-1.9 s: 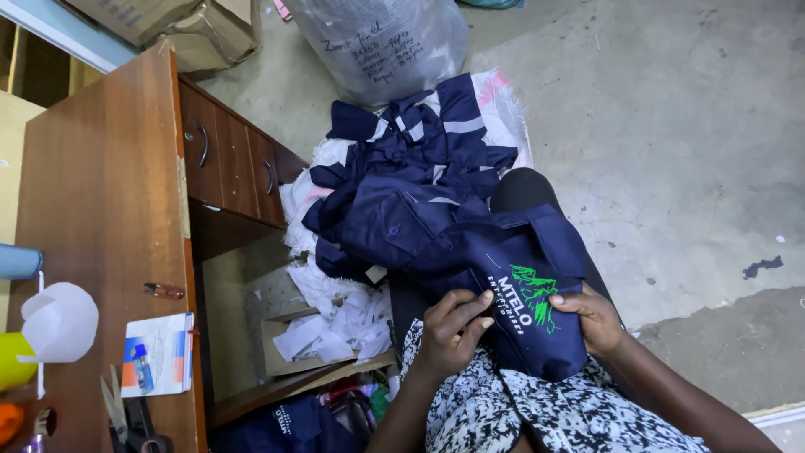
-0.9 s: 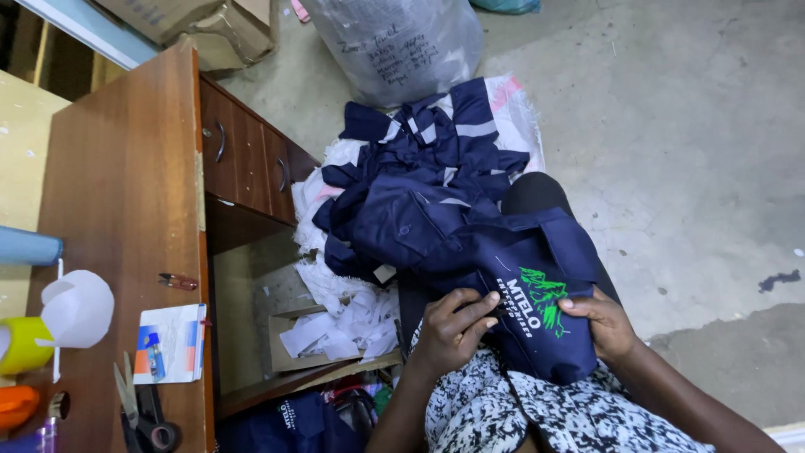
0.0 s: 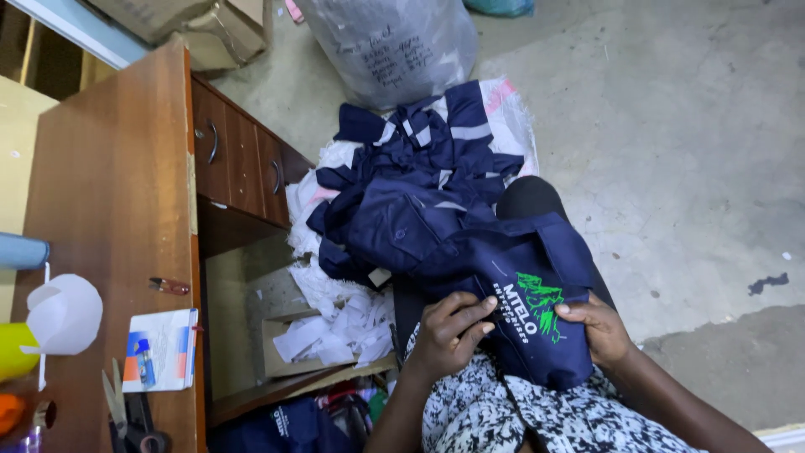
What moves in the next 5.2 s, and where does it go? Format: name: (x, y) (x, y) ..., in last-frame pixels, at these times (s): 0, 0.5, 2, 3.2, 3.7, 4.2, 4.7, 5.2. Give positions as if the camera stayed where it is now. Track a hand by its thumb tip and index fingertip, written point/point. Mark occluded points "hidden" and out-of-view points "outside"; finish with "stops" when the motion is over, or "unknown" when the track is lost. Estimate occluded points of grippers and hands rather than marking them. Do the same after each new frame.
navy work jacket with green and white MTELO logo: (488, 263) (488, 263) (488, 265) (490, 266) (489, 267) (489, 268) (489, 266) (489, 240)
left hand: (491, 321)/(494, 300) (495, 324)/(494, 301) (493, 316)/(493, 300) (489, 316)/(488, 299) (492, 312)/(499, 296) (496, 314)/(502, 299) (493, 317)/(492, 299) (451, 262)/(448, 229)

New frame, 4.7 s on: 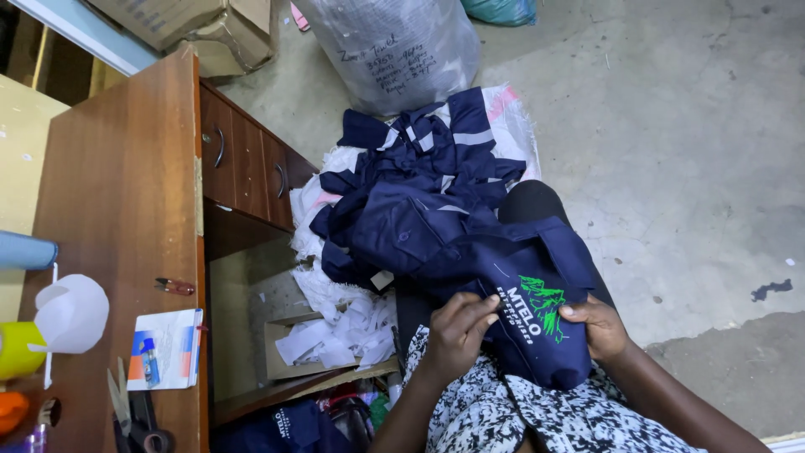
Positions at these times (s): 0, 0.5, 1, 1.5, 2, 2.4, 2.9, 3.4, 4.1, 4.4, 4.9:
navy work jacket with green and white MTELO logo: (491, 267) (491, 242) (484, 260) (483, 262) (479, 257) (480, 255) (481, 256) (480, 258) (481, 257) (481, 257) (484, 248)
small purple thread snips: (494, 311) hidden hidden hidden (477, 311) (484, 310) (482, 305) (485, 304) (486, 302) (487, 302) (480, 315)
left hand: (494, 316)/(494, 298) (453, 261)/(451, 228) (503, 326)/(525, 310) (416, 281)/(409, 258) (480, 316)/(478, 289) (483, 315)/(487, 290) (486, 313)/(483, 287) (487, 306)/(491, 285) (489, 304)/(492, 285) (488, 302)/(489, 286) (492, 312)/(485, 284)
right hand: (560, 312)/(536, 293) (556, 301)/(537, 295) (545, 300)/(536, 304) (552, 305)/(533, 290) (547, 302)/(528, 282) (546, 302)/(523, 285) (545, 302)/(525, 281) (545, 302)/(531, 286) (548, 302)/(535, 288) (548, 304)/(529, 283) (547, 285)/(531, 269)

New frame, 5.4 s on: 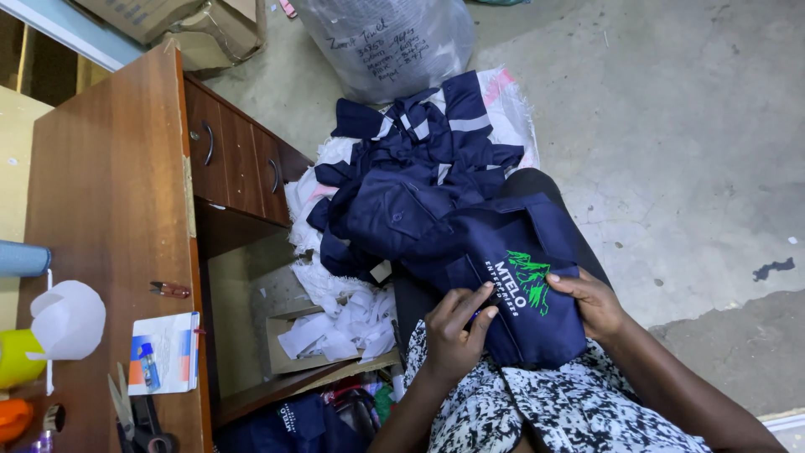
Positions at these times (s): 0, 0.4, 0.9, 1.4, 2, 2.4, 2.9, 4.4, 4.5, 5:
small purple thread snips: (481, 310) (484, 307) (486, 302) (487, 303) (490, 303) (489, 305) (502, 316) (499, 312) (499, 312) (502, 306)
left hand: (492, 306)/(487, 282) (495, 307)/(490, 284) (492, 303)/(487, 287) (489, 302)/(492, 288) (492, 302)/(496, 290) (497, 307)/(493, 281) (512, 316)/(507, 290) (508, 312)/(503, 288) stops
right hand: (548, 280)/(533, 263) (548, 286)/(532, 270) (548, 289)/(528, 273) (544, 290)/(528, 277) (549, 284)/(537, 279) (545, 286)/(530, 271) (539, 295)/(531, 286) (544, 300)/(545, 284) (542, 300)/(539, 283) (542, 304)/(545, 284)

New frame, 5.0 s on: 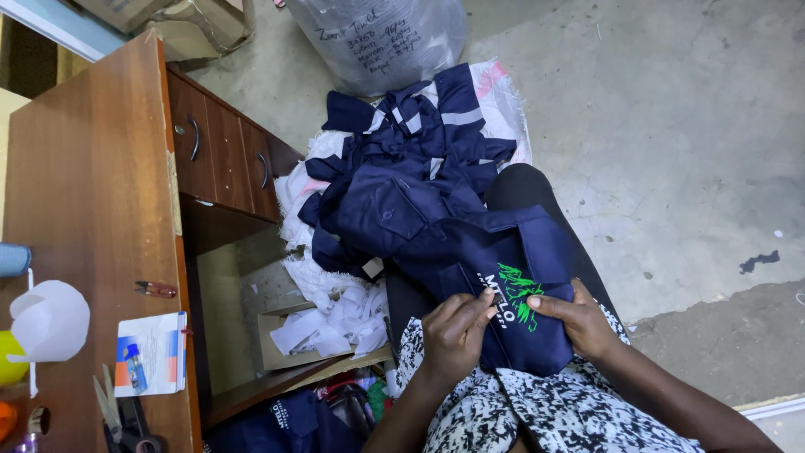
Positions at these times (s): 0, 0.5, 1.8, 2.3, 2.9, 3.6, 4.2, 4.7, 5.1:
small purple thread snips: (491, 306) (493, 305) (495, 304) (491, 308) (490, 306) (487, 325) (489, 325) (494, 315) (492, 317)
left hand: (493, 307)/(491, 288) (495, 304)/(492, 288) (496, 304)/(495, 290) (494, 308)/(491, 291) (494, 305)/(494, 289) (498, 327)/(492, 299) (497, 327)/(493, 300) (494, 318)/(492, 297) (497, 320)/(488, 298)
right hand: (532, 301)/(535, 281) (530, 300)/(530, 282) (522, 309)/(539, 316) (522, 310)/(527, 313) (524, 309)/(517, 287) (534, 283)/(535, 304) (536, 281)/(546, 309) (544, 296)/(532, 279) (544, 297)/(534, 278)

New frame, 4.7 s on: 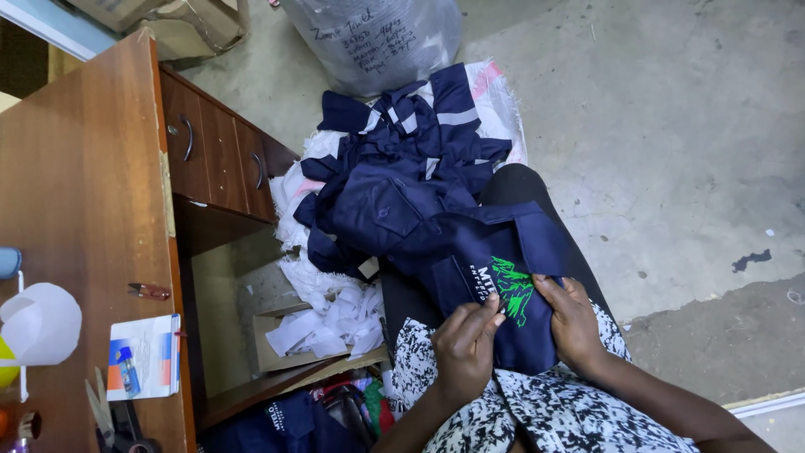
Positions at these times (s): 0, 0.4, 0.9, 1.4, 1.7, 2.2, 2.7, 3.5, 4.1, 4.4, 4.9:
small purple thread snips: (497, 312) (495, 314) (496, 312) (495, 324) (494, 325) (490, 325) (496, 313) (488, 320) (505, 321) (507, 317) (513, 311)
left hand: (497, 315)/(496, 294) (500, 317)/(492, 295) (498, 314)/(493, 295) (506, 323)/(496, 298) (505, 324)/(494, 296) (503, 323)/(493, 297) (498, 318)/(495, 300) (498, 319)/(493, 300) (520, 331)/(512, 286) (512, 324)/(505, 291) (519, 320)/(508, 295)
right hand: (544, 294)/(533, 276) (545, 294)/(534, 275) (543, 291)/(532, 285) (525, 278)/(545, 306) (530, 275)/(550, 306) (543, 290)/(524, 275) (532, 287)/(521, 292) (543, 282)/(539, 304) (531, 270)/(529, 259) (520, 272)/(520, 261) (511, 286)/(511, 275)

